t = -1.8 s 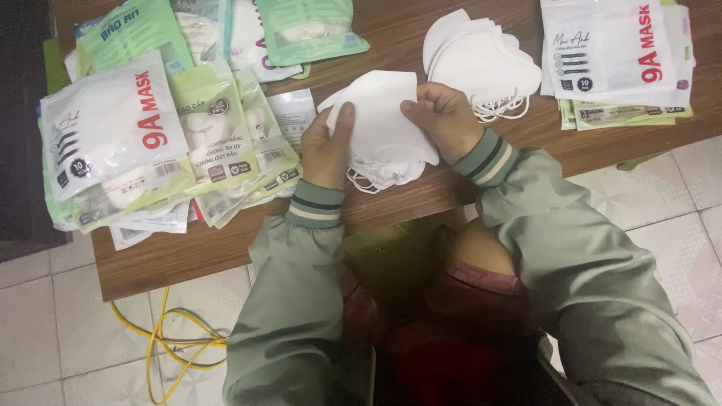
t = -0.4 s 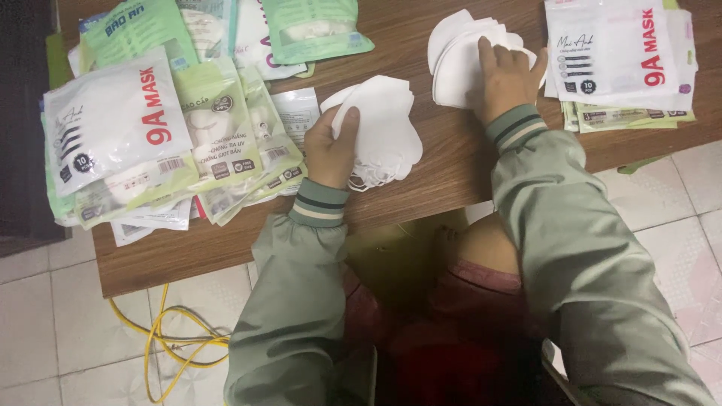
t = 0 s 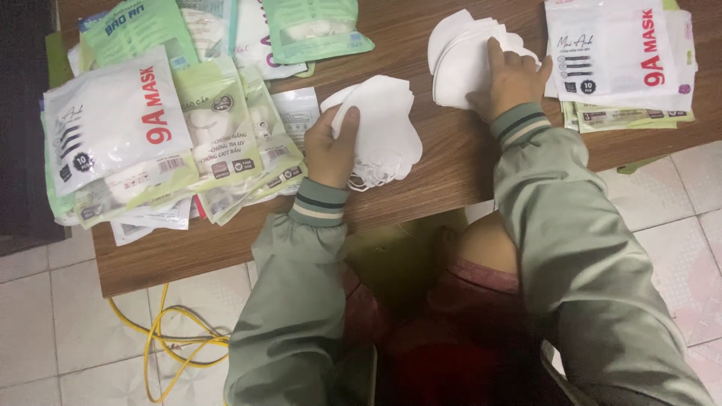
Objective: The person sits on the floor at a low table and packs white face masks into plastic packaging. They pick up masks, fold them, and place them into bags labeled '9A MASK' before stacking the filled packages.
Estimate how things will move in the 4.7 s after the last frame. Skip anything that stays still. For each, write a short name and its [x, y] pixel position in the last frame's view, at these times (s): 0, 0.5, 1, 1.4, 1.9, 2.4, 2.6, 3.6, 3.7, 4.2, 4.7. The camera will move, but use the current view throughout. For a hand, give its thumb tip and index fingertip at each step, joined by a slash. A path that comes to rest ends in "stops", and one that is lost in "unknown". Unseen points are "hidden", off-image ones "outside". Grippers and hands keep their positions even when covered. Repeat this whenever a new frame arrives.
stack of white masks: [376, 129] [375, 128] [365, 125] [377, 146] [384, 131] [380, 128] [380, 128] [377, 127] [375, 126] [377, 142] [381, 146]
white folded mask: [472, 71] [451, 79] [437, 64] [394, 111] [387, 118] [382, 118] [383, 119] [381, 118] [378, 117] hidden hidden
white folded mask: hidden hidden hidden [485, 69] [485, 69] [485, 69] [477, 71] [449, 65] [453, 52] [410, 90] [401, 100]
left hand: [353, 110]/[357, 101] [354, 110]/[358, 100] [342, 106]/[345, 94] [338, 106]/[355, 107] [358, 113]/[359, 104] [351, 112]/[354, 101] [352, 112]/[354, 102] [350, 112]/[351, 101] [347, 110]/[349, 100] [351, 111]/[353, 101] [355, 112]/[357, 103]
right hand: [470, 98]/[494, 41] [460, 83]/[473, 40] [461, 62]/[465, 68] [415, 101]/[431, 113] [409, 104]/[408, 105] [470, 88]/[512, 28] [470, 88]/[503, 57] [481, 46]/[483, 47] [493, 40]/[496, 40] [446, 70]/[440, 73] [437, 79]/[435, 83]

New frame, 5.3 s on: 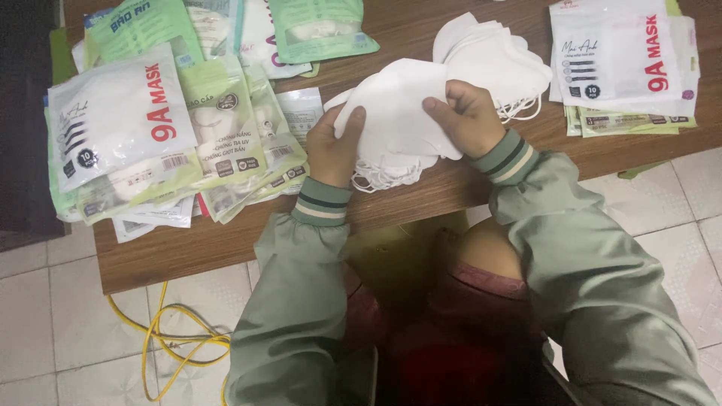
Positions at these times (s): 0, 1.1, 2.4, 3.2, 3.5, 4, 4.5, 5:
stack of white masks: [389, 138] [401, 139] [372, 118] [376, 147] [401, 132] [400, 136] [395, 166] [346, 118]
left hand: [363, 110]/[361, 103] [358, 113]/[352, 106] [361, 100]/[369, 87] [387, 109]/[379, 106] [410, 104]/[392, 105] [394, 177]/[380, 117] [421, 179]/[420, 133] [351, 107]/[328, 108]
right hand: [424, 100]/[425, 104] [416, 107]/[433, 56] [376, 122]/[383, 121] [384, 134]/[386, 138] [403, 126]/[401, 128] [421, 141]/[418, 145] [384, 140]/[389, 136] [387, 114]/[385, 90]

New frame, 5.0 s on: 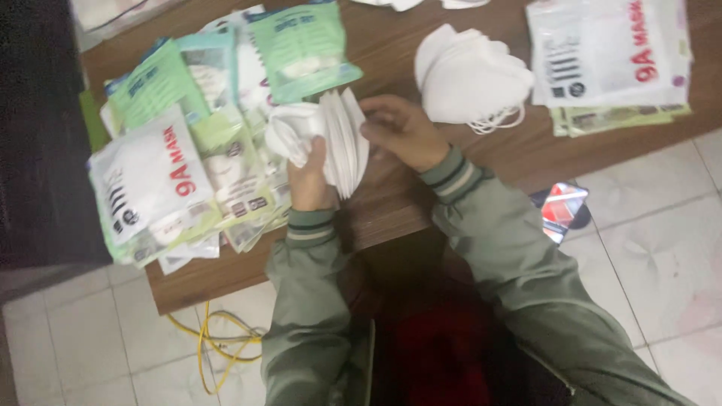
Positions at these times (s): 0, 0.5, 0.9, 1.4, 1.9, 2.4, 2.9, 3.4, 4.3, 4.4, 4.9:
stack of white masks: [327, 138] [331, 150] stops
left hand: [330, 127]/[311, 128] [327, 144]/[317, 135] [330, 153]/[317, 142] [327, 155]/[319, 145] [325, 153]/[321, 143] [328, 152]/[324, 143] [327, 154]/[320, 146] [327, 150]/[323, 145] [327, 149]/[322, 141] [327, 150]/[322, 142] [329, 152]/[323, 147]
right hand: [364, 130]/[362, 105] [372, 136]/[368, 120] [372, 148]/[370, 133] [371, 141]/[366, 113] [376, 151]/[371, 133] [372, 155]/[370, 133] [368, 150]/[363, 135] [365, 156]/[366, 130] [369, 151]/[366, 130] [367, 146]/[361, 121] [365, 156]/[362, 130]

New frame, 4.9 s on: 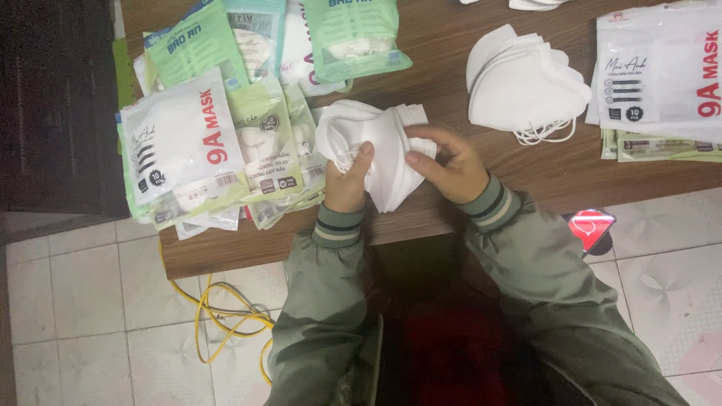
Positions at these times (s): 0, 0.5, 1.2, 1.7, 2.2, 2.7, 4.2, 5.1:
stack of white masks: [378, 149] [377, 149] [368, 154] [379, 118] [407, 137] [361, 109] [333, 112] [333, 114]
white and red 9A MASK bag: [662, 68] [662, 68] [662, 68] [662, 68] [662, 68] [662, 68] [662, 68] outside
left hand: [371, 146]/[364, 139] [368, 147]/[363, 139] [363, 168]/[365, 156] [420, 152]/[375, 150] [432, 166]/[404, 151] [387, 152]/[365, 127] [361, 158]/[346, 127] [361, 157]/[351, 123]
right hand: [410, 155]/[411, 129] [405, 161]/[403, 133] [401, 151]/[423, 102] [412, 130]/[431, 93] [435, 136]/[439, 130] [563, 86]/[575, 78] [666, 105]/outside outside

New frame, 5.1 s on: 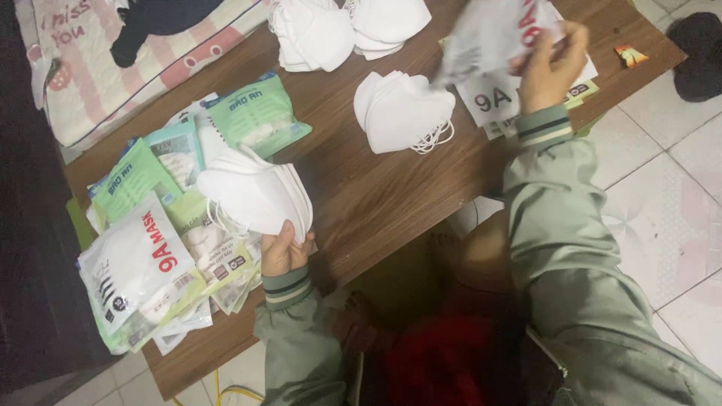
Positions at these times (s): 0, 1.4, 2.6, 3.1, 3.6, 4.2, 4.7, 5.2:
stack of white masks: [256, 197] [339, 180] [361, 187] [372, 179] [395, 153] [414, 141] [413, 152] [374, 220]
white and red 9A MASK bag: [496, 34] [339, 142] [357, 141] [378, 177] [341, 234] [340, 198] [328, 203] [305, 207]
left hand: [291, 222]/[276, 197] [343, 212]/[318, 193] [388, 217]/[371, 198] [385, 239]/[387, 229] [325, 244]/[324, 245] [353, 169]/[344, 158] [351, 235]/[344, 217] [344, 220]/[340, 211]
right hand: [548, 29]/[553, 32] [349, 190]/[349, 180] [393, 197]/[383, 172] [394, 188]/[389, 173] [409, 171]/[416, 158] [420, 159]/[428, 158] [423, 173]/[430, 158] [394, 221]/[385, 211]

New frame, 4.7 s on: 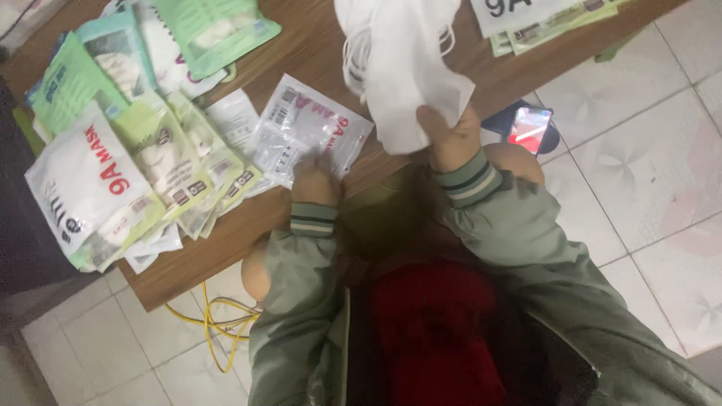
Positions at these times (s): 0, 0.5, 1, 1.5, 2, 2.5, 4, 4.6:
stack of white masks: [406, 79] [356, 159] [366, 149] [336, 133] hidden hidden hidden hidden
white and red 9A MASK bag: [310, 133] [279, 139] [316, 129] [319, 137] [327, 181] [115, 37] [110, 35] [110, 35]
pile of white masks: [400, 17] [400, 17] [400, 17] [400, 17] [400, 17] [386, 4] [347, 41] [274, 36]
white folded mask: hidden hidden hidden hidden hidden hidden [368, 48] [338, 65]
left hand: [335, 171]/[327, 150] [325, 156]/[321, 145] [341, 167]/[337, 145] [365, 185]/[360, 163] [303, 200]/[283, 171] [147, 74]/[119, 34] [309, 138]/[305, 123] [281, 123]/[271, 108]
right hand: [417, 107]/[426, 87] [379, 162]/[370, 149] [370, 155]/[370, 135] [333, 152]/[337, 132] [336, 148]/[332, 134] [408, 25]/[409, 18] [385, 25]/outside [346, 31]/[350, 27]

